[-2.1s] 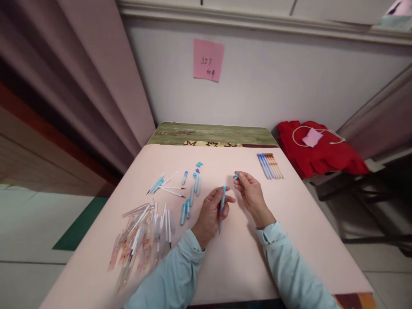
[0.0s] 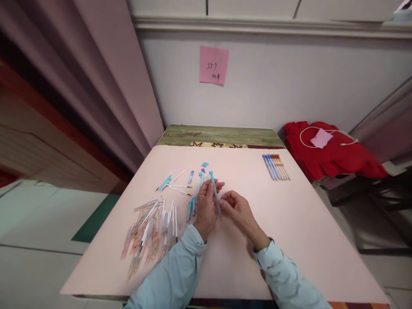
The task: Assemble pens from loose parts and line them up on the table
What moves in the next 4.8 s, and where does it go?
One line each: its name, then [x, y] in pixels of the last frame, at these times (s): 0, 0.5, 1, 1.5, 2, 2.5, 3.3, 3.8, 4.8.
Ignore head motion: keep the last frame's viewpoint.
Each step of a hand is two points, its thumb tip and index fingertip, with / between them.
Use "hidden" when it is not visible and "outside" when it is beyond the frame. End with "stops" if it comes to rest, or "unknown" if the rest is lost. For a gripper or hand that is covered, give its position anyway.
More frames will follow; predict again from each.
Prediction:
light blue pen: [216, 196] [215, 193] [212, 198] [211, 196] [218, 192] [218, 184] [263, 160] [263, 162] [265, 168]
small blue pen topper: [211, 173] [211, 175] [207, 179] [205, 178] [214, 171] [214, 167] [260, 149] [260, 155] [261, 157]
left hand: [213, 183]/[215, 182] [202, 179]/[207, 173] [206, 181]/[208, 178] [201, 179]/[203, 173] [205, 180]/[209, 177] [221, 186]/[214, 178] [228, 191]/[226, 189] [229, 192]/[228, 190] [208, 234]/[207, 231]
right hand: [220, 201]/[222, 202] [216, 205]/[214, 205] [213, 208]/[212, 209] [213, 208]/[211, 208] [220, 200]/[215, 197] [223, 197]/[223, 196] [268, 170]/[268, 172] [268, 170]/[269, 172] [228, 193]/[227, 200]

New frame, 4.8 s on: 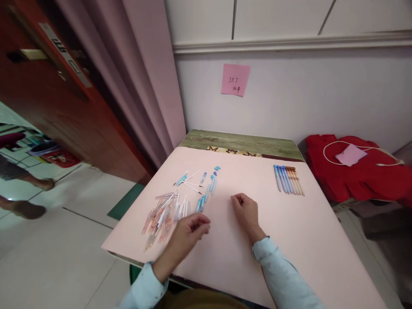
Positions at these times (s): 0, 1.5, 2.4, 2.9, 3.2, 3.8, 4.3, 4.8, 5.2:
translucent blue pen barrel: [214, 185] [214, 185] [223, 180] [223, 183] [220, 183] [217, 184] [220, 192] stops
left hand: [210, 226]/[210, 224] [180, 187]/[178, 192] [142, 228]/[129, 226] [140, 230]/[130, 227] [142, 232]/[131, 226] [158, 192]/[160, 193] [181, 184]/[183, 183] [185, 176]/[187, 177] [187, 175]/[187, 176]
right hand: [234, 196]/[233, 202] [212, 193]/[217, 182] [227, 186]/[225, 179] [226, 186]/[224, 181] [220, 188]/[222, 184] [220, 189]/[220, 190] [223, 199]/[222, 198] stops

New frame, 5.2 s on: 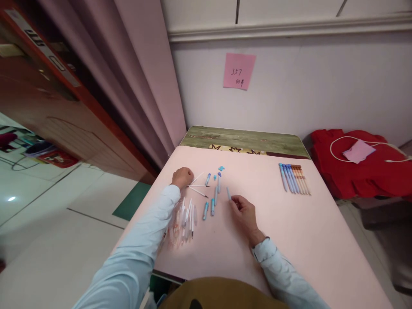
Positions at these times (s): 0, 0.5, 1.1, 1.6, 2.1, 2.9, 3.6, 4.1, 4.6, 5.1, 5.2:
translucent blue pen barrel: [229, 195] [226, 197] [228, 198] [221, 205] [221, 206] [231, 198] [232, 191] [242, 190] stops
white ink refill: [197, 178] [195, 176] [202, 169] [210, 182] [213, 184] [229, 192] [231, 188] [240, 187] stops
left hand: [191, 177]/[191, 178] [191, 177]/[192, 177] [203, 174]/[202, 174] [212, 181]/[210, 178] [214, 184]/[212, 181] [189, 191]/[191, 191] [173, 195]/[172, 195] [179, 184]/[179, 184] [190, 182]/[189, 182] [194, 183]/[193, 183] [196, 181]/[194, 182]
right hand: [232, 201]/[229, 201] [230, 203]/[229, 201] [231, 204]/[230, 202] [224, 214]/[224, 215] [224, 214]/[224, 215] [234, 202]/[232, 203] [229, 196]/[227, 197] [228, 196]/[225, 197] stops

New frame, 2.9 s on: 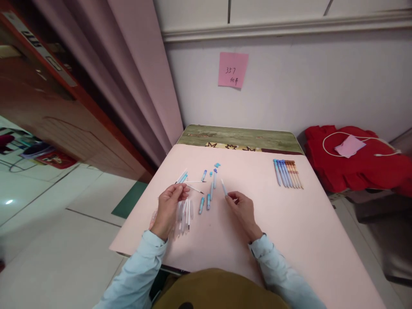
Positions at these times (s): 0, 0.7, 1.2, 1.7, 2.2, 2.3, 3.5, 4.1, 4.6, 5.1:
translucent blue pen barrel: [226, 193] [228, 186] [237, 185] stops
white ink refill: [224, 187] [226, 183] [235, 182] stops
left hand: [184, 185]/[186, 186] [169, 190]/[169, 191] [175, 180]/[176, 181] [186, 179]/[185, 179] [191, 180]/[190, 180] [192, 178]/[190, 179] unknown
right hand: [228, 197]/[227, 197] [224, 191]/[222, 192] [222, 191]/[220, 192] [220, 191]/[217, 192] stops

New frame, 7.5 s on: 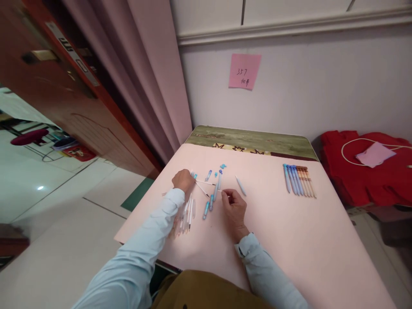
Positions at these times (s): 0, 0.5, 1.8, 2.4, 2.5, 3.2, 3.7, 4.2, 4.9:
blue pen upper tube: [194, 176] [196, 178] [208, 205] [202, 209] [196, 210] [192, 213] [188, 208] [195, 211] [188, 215]
small white pen mechanism piece: [221, 191] [222, 190] [214, 205] [218, 200] [223, 198] hidden hidden hidden hidden
left hand: [193, 181]/[191, 180] [194, 183]/[193, 182] [207, 200]/[204, 201] [201, 206]/[199, 205] [196, 206]/[194, 204] [193, 210]/[191, 206] [189, 205]/[187, 202] [195, 208]/[194, 205] [188, 211]/[186, 206]
right hand: [224, 193]/[223, 194] [226, 193]/[224, 190] [216, 208]/[214, 205] [222, 202]/[220, 201] [227, 199]/[224, 200] [214, 207]/[213, 203] [217, 206]/[215, 205] [209, 208]/[211, 210] [214, 207]/[215, 210]

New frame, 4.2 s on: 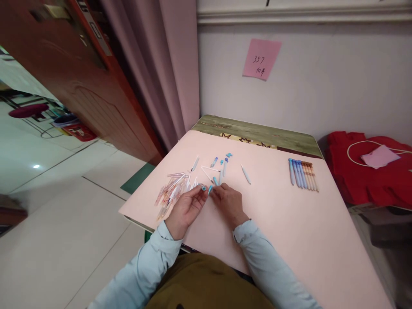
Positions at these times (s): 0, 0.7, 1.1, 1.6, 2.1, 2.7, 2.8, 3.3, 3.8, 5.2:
translucent blue pen barrel: [247, 176] [247, 176] [247, 176] [247, 176] [247, 176] [245, 176] [241, 182] [237, 192] hidden [228, 190]
white ink refill: [245, 173] [245, 173] [245, 173] [245, 173] [245, 173] [242, 173] [238, 179] [234, 189] hidden hidden
blue pen upper tube: [203, 188] [197, 190] [207, 198] [211, 198] [212, 205] [203, 194] [202, 193] [204, 196] [180, 181] [192, 184]
small blue pen plunger: [222, 162] [222, 162] [222, 162] [222, 162] [222, 162] [222, 162] [222, 162] [222, 162] [212, 166] [201, 185]
left hand: [201, 188]/[200, 184] [195, 190]/[193, 184] [205, 195]/[203, 193] [216, 201]/[210, 194] [211, 204]/[209, 202] [200, 195]/[199, 191] [200, 194]/[198, 190] [201, 197]/[200, 192] [178, 181]/[176, 177] [190, 184]/[188, 180]
right hand: [214, 191]/[215, 194] [218, 190]/[218, 193] [216, 205]/[216, 208] [222, 208]/[222, 211] [220, 200]/[226, 207] [247, 180]/[248, 181] [244, 187]/[245, 188] [243, 195]/[242, 194] [211, 164]/[211, 166] [199, 181]/[200, 182]

